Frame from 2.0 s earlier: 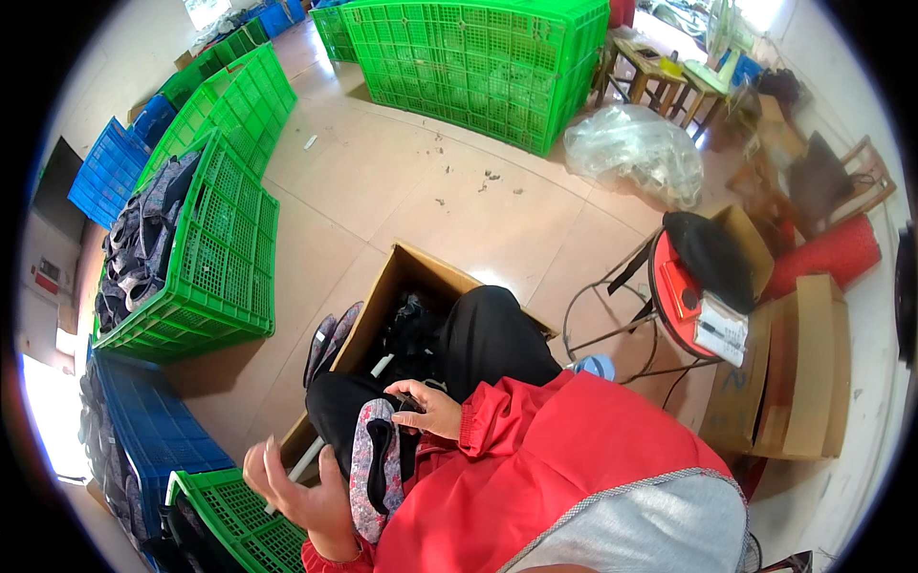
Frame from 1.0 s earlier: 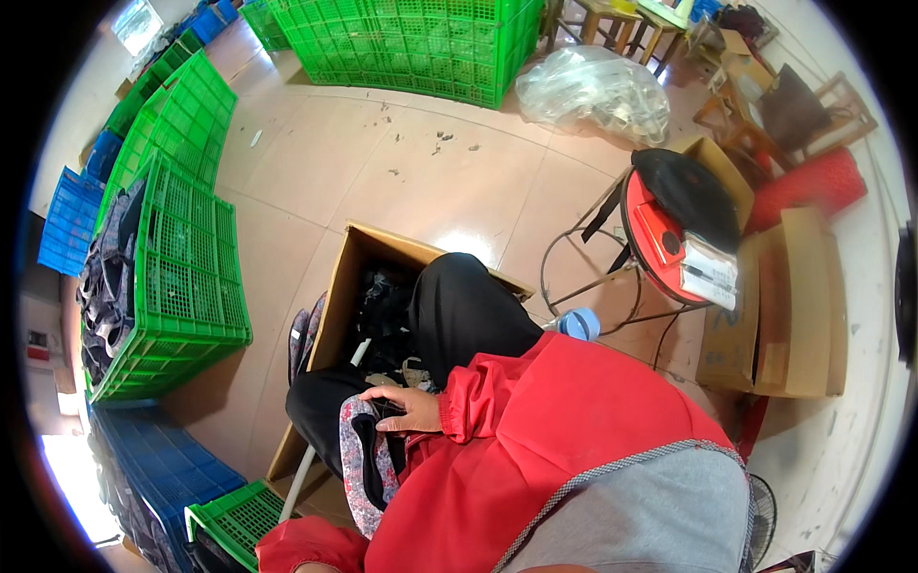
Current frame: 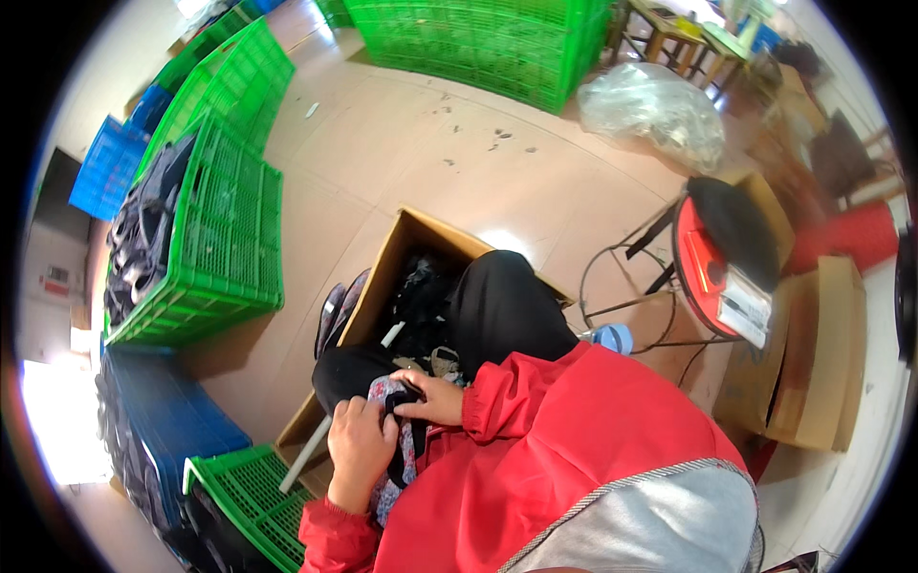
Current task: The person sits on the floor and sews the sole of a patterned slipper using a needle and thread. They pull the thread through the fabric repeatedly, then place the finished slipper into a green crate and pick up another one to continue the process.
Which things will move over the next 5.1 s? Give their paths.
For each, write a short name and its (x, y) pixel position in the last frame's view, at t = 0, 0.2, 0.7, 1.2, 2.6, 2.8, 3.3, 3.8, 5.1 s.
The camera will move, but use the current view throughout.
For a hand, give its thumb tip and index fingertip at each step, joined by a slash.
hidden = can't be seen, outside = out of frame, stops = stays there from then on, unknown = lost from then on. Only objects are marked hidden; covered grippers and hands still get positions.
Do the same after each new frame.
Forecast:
black slipper with floral lining: (393, 444) (402, 432) (399, 388) (405, 398) (413, 426) (412, 419) (381, 430) (380, 422) (377, 431)
small thread snips: (409, 390) (414, 384) (375, 316) (379, 322) (383, 376) (383, 379) (410, 384) (416, 394) (366, 400)
left hand: (389, 420)/(380, 414) (398, 410)/(389, 407) (368, 374)/(356, 373) (367, 372)/(339, 346) (398, 446)/(413, 411) (398, 433)/(395, 392) (353, 419)/(341, 397) (370, 424)/(351, 402) (338, 401)/(333, 403)
right hand: (398, 412)/(390, 375) (406, 400)/(397, 370) (383, 338)/(376, 321) (382, 345)/(375, 329) (394, 401)/(387, 399) (392, 412)/(383, 409) (407, 400)/(403, 396) (417, 417)/(421, 403) (373, 405)/(374, 389)

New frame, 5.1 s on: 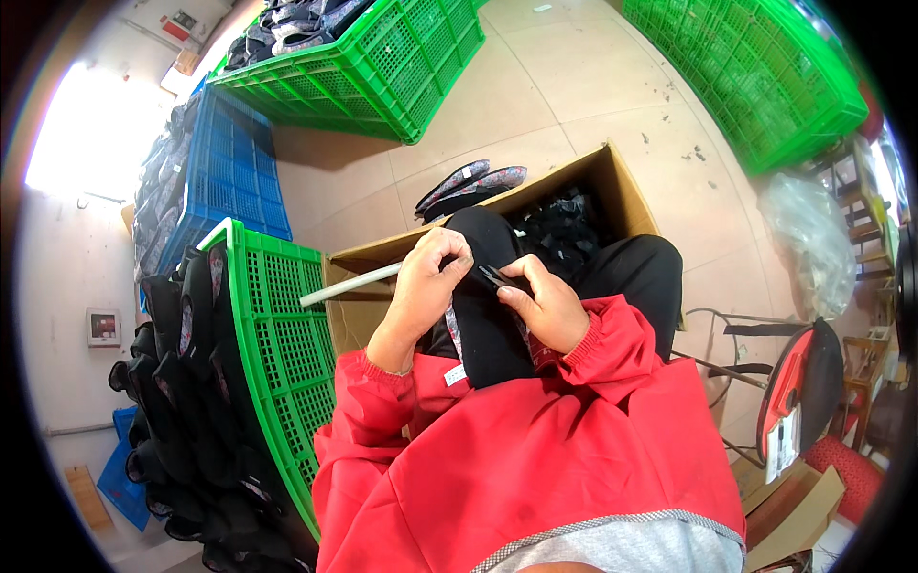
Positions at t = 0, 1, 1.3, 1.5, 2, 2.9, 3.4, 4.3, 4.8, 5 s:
black slipper with floral lining: (485, 315) (484, 315) (489, 324) (489, 314) (485, 307) (486, 307) (484, 316) (411, 294) (427, 291) (447, 292)
small thread snips: (498, 279) (495, 283) (536, 299) (543, 299) (537, 302) (536, 308) (538, 311) (543, 309) (534, 298) (540, 293)
left hand: (466, 261)/(461, 259) (472, 235)/(467, 233) (522, 209)/(528, 202) (468, 203)/(471, 191) (451, 311)/(443, 300) (457, 330)/(445, 329) (469, 336)/(460, 339) (375, 284)/(372, 285) (385, 297)/(381, 282) (412, 303)/(402, 291)
right hand: (505, 289)/(510, 274) (493, 298)/(500, 276) (513, 312)/(522, 290) (514, 319)/(520, 302) (509, 329)/(520, 313) (511, 330)/(531, 323) (511, 329)/(532, 321) (520, 327)/(516, 304) (513, 306)/(503, 293) (511, 310)/(509, 284)

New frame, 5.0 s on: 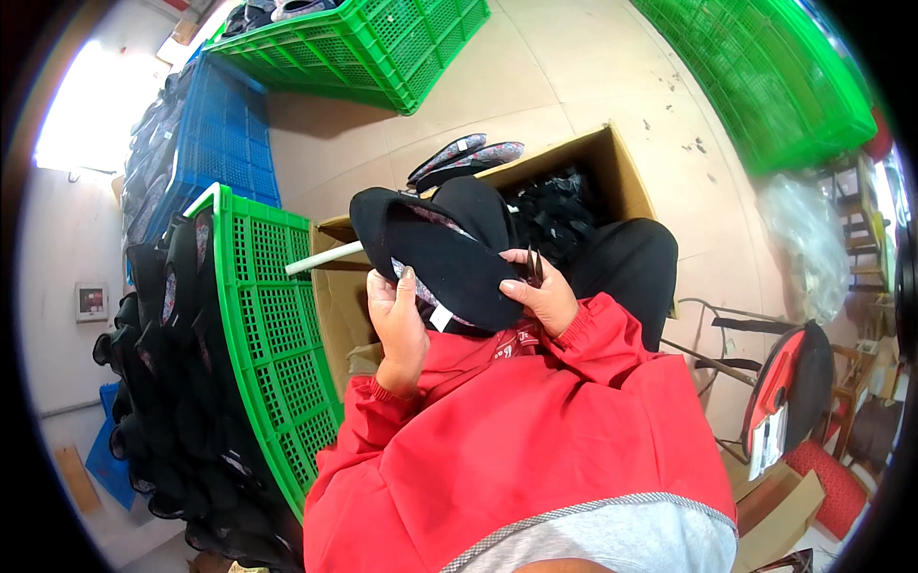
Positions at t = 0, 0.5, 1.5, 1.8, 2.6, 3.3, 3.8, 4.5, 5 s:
black slipper with floral lining: (438, 261) (462, 273) (452, 263) (452, 262) (485, 270) (485, 237) (460, 256) stops
left hand: (400, 271)/(391, 259) (485, 270)/(486, 253) (497, 258)/(499, 257) (499, 257)/(499, 257) (465, 217)/(461, 177) (494, 262)/(487, 259) (461, 254)/(451, 269) (465, 254)/(455, 264) (467, 254)/(457, 264)
right hand: (503, 283)/(501, 257) (504, 295)/(507, 261) (519, 283)/(517, 267) (518, 280)/(515, 266) (526, 278)/(515, 260) (532, 273)/(513, 273) (555, 264)/(540, 253) (535, 280)/(534, 254) (536, 280)/(535, 254)

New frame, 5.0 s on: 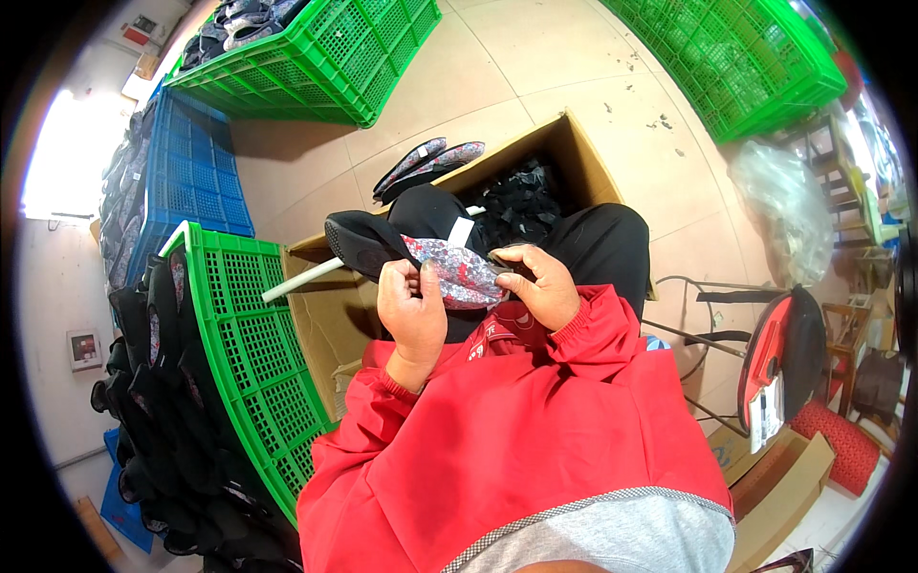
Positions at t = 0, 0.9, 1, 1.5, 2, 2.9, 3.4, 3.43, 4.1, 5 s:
black slipper with floral lining: (423, 265) (421, 262) (419, 261) (437, 243) (517, 230) (453, 273) (430, 267) (429, 264) (426, 263) (404, 266)
small thread snips: (502, 266) (507, 242) (506, 238) (522, 248) (496, 255) (447, 269) (436, 205) (434, 202) (438, 199) (429, 248)
left hand: (428, 264)/(419, 275) (433, 265)/(424, 274) (433, 265)/(424, 275) (440, 250)/(432, 262) (494, 227)/(501, 219) (419, 274)/(414, 273) (405, 254)/(402, 249) (408, 257)/(405, 251) (433, 276)/(417, 275) (371, 271)/(373, 259)
right hand: (501, 281)/(497, 255) (490, 274)/(491, 261) (496, 260)/(498, 255) (518, 269)/(519, 224) (534, 260)/(546, 228) (440, 282)/(450, 268) (412, 232)/(427, 226) (410, 229)/(426, 224) (407, 219)/(419, 221) (403, 273)/(401, 259)

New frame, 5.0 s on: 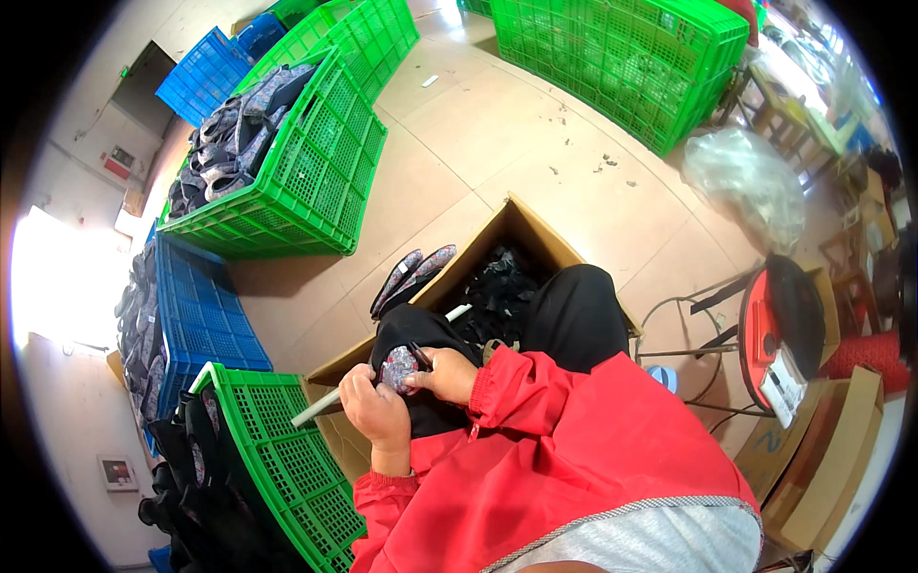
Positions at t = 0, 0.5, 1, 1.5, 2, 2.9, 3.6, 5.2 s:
black slipper with floral lining: (403, 375) (397, 364) (404, 355) (396, 342) (391, 335) (396, 346) (403, 355) (144, 516)
small thread snips: (420, 355) (423, 344) (434, 338) (414, 344) (408, 343) (439, 342) (467, 311) (518, 319)
left hand: (376, 385)/(374, 375) (399, 372)/(386, 352) (396, 355)/(387, 336) (367, 327)/(363, 327) (358, 324)/(354, 325) (340, 351)/(329, 334) (335, 367)/(334, 357) (160, 551)/(158, 554)
right hand: (404, 381)/(400, 369) (407, 352)/(397, 345) (436, 358)/(429, 331) (429, 356)/(416, 338) (420, 355)/(412, 344) (442, 359)/(429, 346) (471, 315)/(458, 320) (509, 306)/(501, 308)

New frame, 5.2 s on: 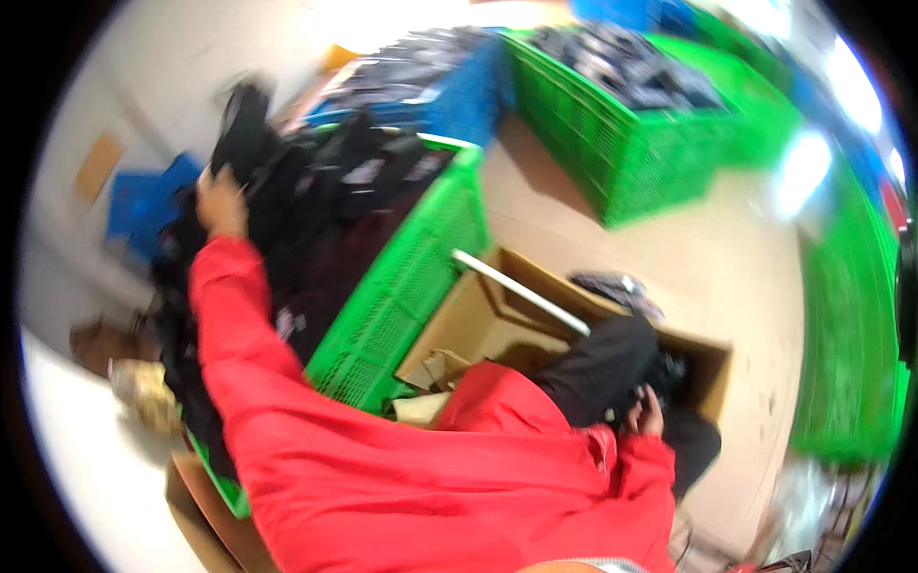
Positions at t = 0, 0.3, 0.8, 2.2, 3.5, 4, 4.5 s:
black slipper with floral lining: (244, 136) (252, 172) hidden hidden hidden hidden hidden
small thread snips: (641, 404) (635, 409) (644, 412) (656, 402) (624, 414) (651, 411) (631, 403)
floral slipper with black trim: hidden (621, 299) (621, 299) (605, 321) (558, 403) (575, 399) (568, 401)
left hand: (214, 168)/(207, 167) (240, 189)/(229, 191) (553, 269)/(566, 256) (584, 323)/(592, 319) (626, 400)/(629, 394) (645, 378)/(643, 380) (645, 383)/(642, 381)
right hand: (649, 392)/(642, 386) (655, 403)/(648, 397) (634, 402)/(631, 396) (647, 390)/(646, 385) (612, 403)/(607, 404) (642, 408)/(626, 404) (624, 414)/(622, 413)

